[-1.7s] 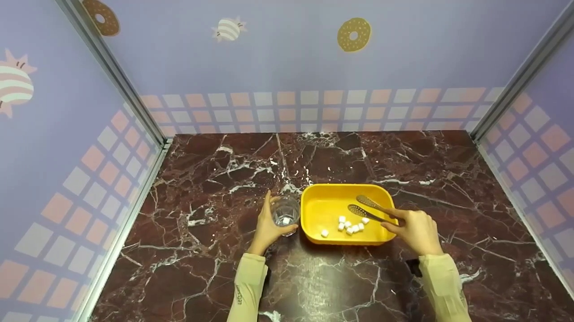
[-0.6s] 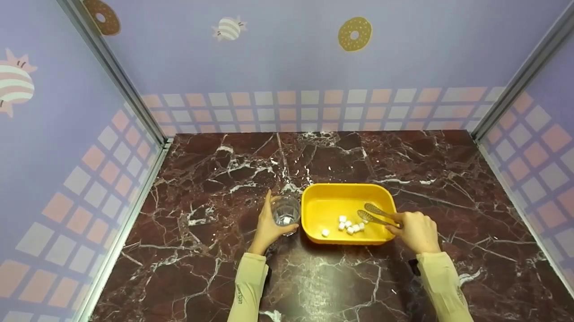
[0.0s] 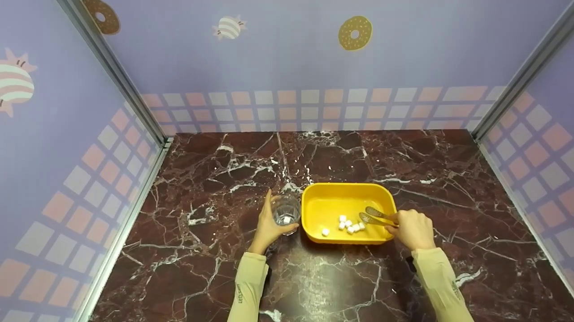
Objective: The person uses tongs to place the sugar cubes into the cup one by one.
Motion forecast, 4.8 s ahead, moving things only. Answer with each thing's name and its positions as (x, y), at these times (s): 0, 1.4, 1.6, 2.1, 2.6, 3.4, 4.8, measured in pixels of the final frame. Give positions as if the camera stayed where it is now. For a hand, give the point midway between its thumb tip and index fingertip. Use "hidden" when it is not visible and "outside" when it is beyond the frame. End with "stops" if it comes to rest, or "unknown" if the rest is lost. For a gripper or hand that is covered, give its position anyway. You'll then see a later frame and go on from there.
metal tongs: (382, 218) (382, 219) (382, 218) (380, 213) (373, 207) (357, 204) (320, 204)
white sugar cube: (366, 219) (365, 218) (364, 216) (362, 208) (353, 199) (336, 195) hidden
right hand: (384, 219) (387, 220) (387, 218) (383, 214) (377, 208) (362, 205) (323, 204)

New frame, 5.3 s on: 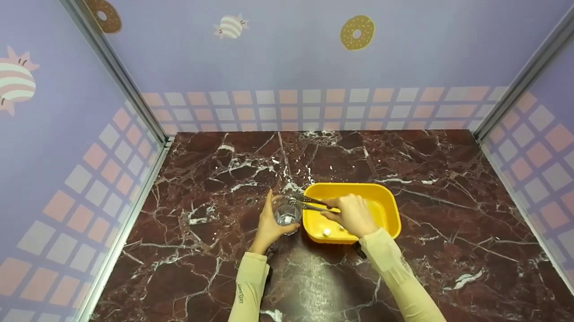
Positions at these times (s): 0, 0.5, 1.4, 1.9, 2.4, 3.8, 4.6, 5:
metal tongs: (313, 204) (312, 205) (332, 198) (348, 195) (353, 198) (363, 210) (362, 215) (362, 217)
right hand: (317, 203) (315, 204) (337, 199) (354, 195) (360, 200) (364, 212) (362, 216) (362, 217)

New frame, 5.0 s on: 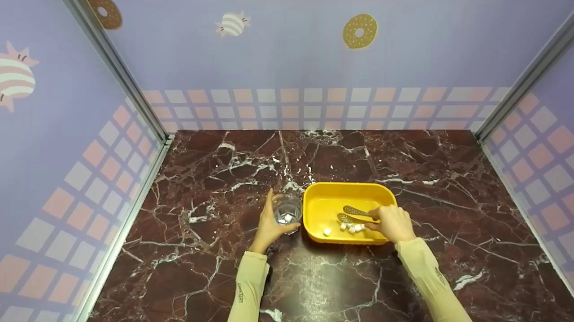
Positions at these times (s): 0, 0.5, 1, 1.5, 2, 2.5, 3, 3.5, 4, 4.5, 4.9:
metal tongs: (362, 217) (362, 219) (362, 219) (362, 219) (362, 218) (362, 214) (357, 210) (348, 205) (337, 202) (320, 201) (312, 203)
white sugar cube: hidden (344, 217) (344, 217) (343, 216) (343, 215) (342, 210) (337, 205) (328, 200) (315, 197) hidden hidden
right hand: (362, 217) (362, 219) (363, 219) (362, 218) (362, 217) (362, 212) (359, 209) (353, 204) (342, 201) (324, 199) (316, 202)

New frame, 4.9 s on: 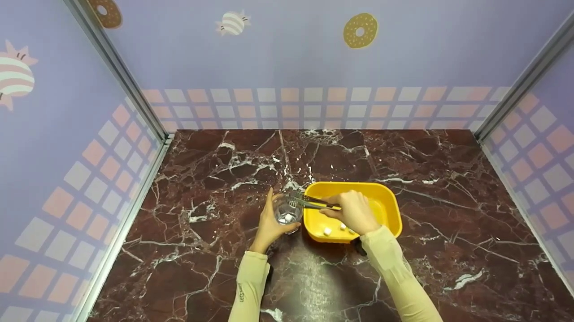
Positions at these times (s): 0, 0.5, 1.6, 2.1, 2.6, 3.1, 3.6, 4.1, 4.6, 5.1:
metal tongs: (313, 203) (310, 207) (316, 205) (326, 201) (336, 200) (356, 200) (366, 208) (366, 214) (363, 218) (362, 224)
right hand: (317, 201) (313, 204) (318, 204) (327, 204) (343, 201) (364, 203) (369, 210) (368, 214) (364, 217) (364, 224)

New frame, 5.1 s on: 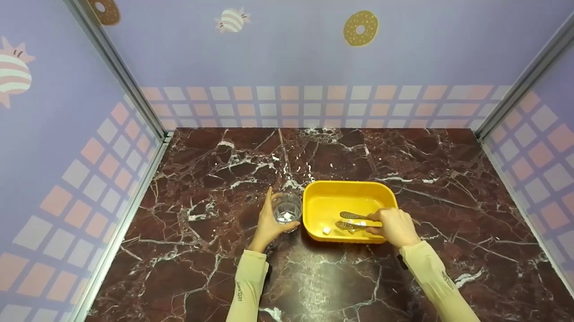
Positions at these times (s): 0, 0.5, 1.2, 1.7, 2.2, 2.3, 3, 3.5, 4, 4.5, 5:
metal tongs: (361, 223) (361, 223) (361, 222) (363, 221) (364, 217) (365, 218) (361, 211) (358, 209) (351, 206) (341, 202) (326, 201)
white sugar cube: (343, 223) (343, 223) (343, 222) (343, 220) (345, 216) (345, 215) (341, 208) (337, 205) (330, 201) (319, 197) hidden
right hand: (363, 223) (365, 222) (365, 220) (366, 220) (368, 216) (369, 216) (366, 211) (363, 209) (357, 206) (348, 203) (331, 201)

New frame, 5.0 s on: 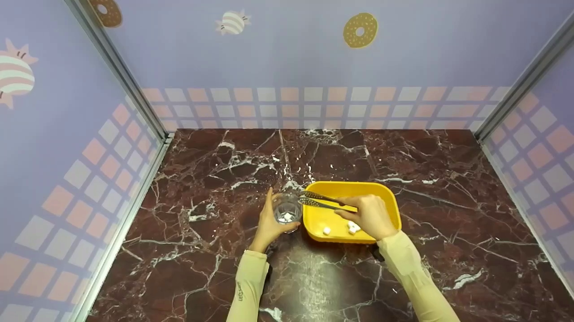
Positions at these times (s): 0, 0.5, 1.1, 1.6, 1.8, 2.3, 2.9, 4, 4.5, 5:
metal tongs: (326, 201) (316, 202) (313, 205) (322, 203) (325, 203) (336, 203) (350, 204) (367, 215) (368, 218) (368, 221)
right hand: (331, 201) (319, 201) (316, 203) (327, 203) (331, 203) (340, 204) (355, 206) (370, 216) stops

